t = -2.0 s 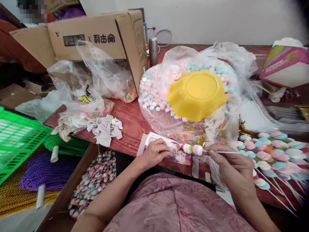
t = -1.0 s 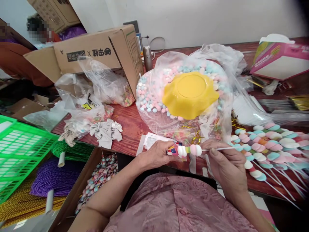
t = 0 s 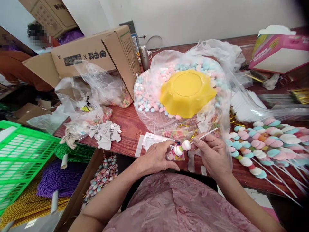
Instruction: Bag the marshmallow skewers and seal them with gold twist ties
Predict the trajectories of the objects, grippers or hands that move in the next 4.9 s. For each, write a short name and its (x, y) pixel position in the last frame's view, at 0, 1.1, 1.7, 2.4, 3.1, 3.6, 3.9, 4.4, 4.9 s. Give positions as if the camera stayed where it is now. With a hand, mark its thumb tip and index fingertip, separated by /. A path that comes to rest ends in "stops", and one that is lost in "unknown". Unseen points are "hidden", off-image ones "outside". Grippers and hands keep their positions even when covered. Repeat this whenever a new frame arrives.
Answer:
marshmallow skewer with white and pink end: (181, 149) (180, 147) (177, 145) (174, 144) (174, 150) (168, 151) (171, 148) (167, 152) (169, 154)
clear printed candy bag: (171, 153) (170, 151) (169, 153) (164, 148) (163, 157) (164, 154) (164, 151) (163, 156) (166, 161)
left hand: (181, 169)/(180, 146) (181, 159)/(175, 151) (187, 170)/(183, 143) (174, 159)/(171, 152) (165, 187)/(156, 162) (175, 176)/(173, 163) (177, 163)/(175, 154) (179, 172)/(174, 162) (180, 183)/(174, 169)
right hand: (192, 138)/(193, 142) (193, 135)/(195, 143) (191, 137)/(190, 139) (193, 140)/(191, 141) (193, 144)/(188, 146) (178, 144)/(179, 148) (185, 142)/(185, 143) (172, 146)/(174, 150) (177, 143)/(179, 148)

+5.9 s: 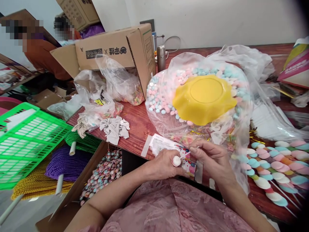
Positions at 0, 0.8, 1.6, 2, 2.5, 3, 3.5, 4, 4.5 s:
marshmallow skewer with white and pink end: (177, 161) (180, 157) (178, 163) (179, 166) (174, 163) (174, 158) (180, 176) (169, 175) (169, 179)
clear printed candy bag: (175, 163) (174, 160) (173, 167) (175, 168) (174, 164) (172, 161) (179, 180) (164, 178) (165, 180)
left hand: (190, 178)/(179, 168) (184, 184)/(183, 146) (187, 195)/(175, 177) (190, 195)/(174, 179) (187, 173)/(186, 155) (177, 151)/(176, 155) (188, 158)/(183, 163) (187, 178)/(177, 183) (181, 174)/(173, 179)
right hand: (188, 149)/(187, 152) (201, 143)/(199, 144) (197, 143)/(196, 144) (195, 148)/(193, 153) (186, 148)/(190, 159) (182, 154)/(181, 156) (191, 153)/(181, 146) (185, 168)/(186, 173) (187, 178)/(178, 171)

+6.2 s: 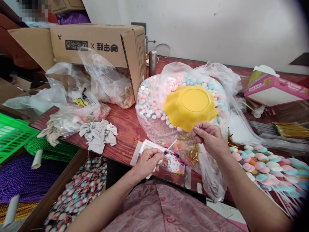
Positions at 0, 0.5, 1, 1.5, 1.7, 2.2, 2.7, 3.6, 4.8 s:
marshmallow skewer with white and pink end: (157, 161) (158, 162) (158, 165) (165, 166) (170, 173) (167, 173) (167, 172) (171, 170) (171, 170)
clear printed candy bag: (155, 166) (156, 167) (156, 169) (162, 170) (168, 175) (165, 175) (164, 176) (169, 173) (169, 172)
gold twist tie: hidden hidden (182, 137) (196, 137) (186, 156) (179, 158) (173, 158) (174, 156) (175, 161)
left hand: (165, 155)/(162, 162) (167, 156)/(164, 163) (167, 158)/(164, 165) (176, 160)/(173, 165) (182, 163)/(180, 167) (179, 162)/(175, 167) (179, 165)/(174, 170) (179, 164)/(175, 172) (179, 168)/(172, 177)
right hand: (194, 127)/(193, 132) (194, 133)/(190, 135) (184, 136)/(183, 140) (196, 130)/(195, 130) (187, 148)/(182, 150) (183, 165)/(178, 168) (181, 167)/(179, 173) (178, 172)/(175, 167) (185, 167)/(177, 170)

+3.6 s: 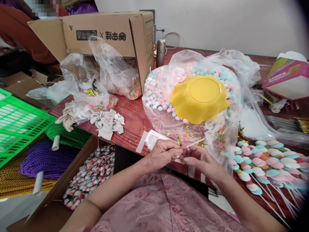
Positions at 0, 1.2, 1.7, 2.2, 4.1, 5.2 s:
marshmallow skewer with white and pink end: (176, 157) (176, 156) (169, 180) (166, 172) (137, 169) hidden
clear printed candy bag: (173, 159) (173, 158) (165, 179) (162, 170) hidden hidden
gold twist tie: (179, 144) (180, 148) (183, 187) (177, 179) hidden hidden
left hand: (184, 151)/(179, 159) (184, 155)/(176, 162) (182, 188)/(180, 184) (169, 178)/(162, 176) (126, 168)/(128, 173) (166, 147)/(169, 147)
right hand: (183, 159)/(179, 155) (189, 154)/(181, 157) (196, 188)/(181, 187) (182, 178)/(178, 181) (155, 167)/(156, 171) unknown

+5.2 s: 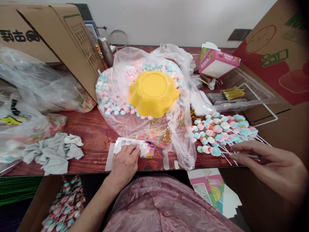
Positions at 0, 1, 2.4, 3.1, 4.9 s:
marshmallow skewer with blue ends: (210, 150) (208, 137) (210, 137) (206, 134) (176, 179)

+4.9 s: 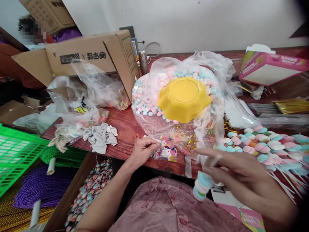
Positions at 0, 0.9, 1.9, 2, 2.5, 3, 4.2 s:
marshmallow skewer with blue ends: (203, 184) (196, 145) (181, 148) (181, 150) (180, 150) (177, 150) (175, 156)
clear printed candy bag: (161, 149) (160, 151) (160, 149) (159, 150) (161, 150) (159, 150) (160, 156)
left hand: (160, 145)/(161, 146) (158, 150)/(160, 151) (159, 154)/(162, 153) (158, 154)/(161, 153) (160, 155)/(162, 155) (159, 154)/(161, 156) (161, 161)/(162, 149)
right hand: (197, 165)/(186, 151) (221, 137)/(227, 136) (203, 142)/(208, 142) (205, 143)/(209, 143) (202, 152)/(206, 151) (199, 151)/(202, 151) (199, 147)/(200, 149)

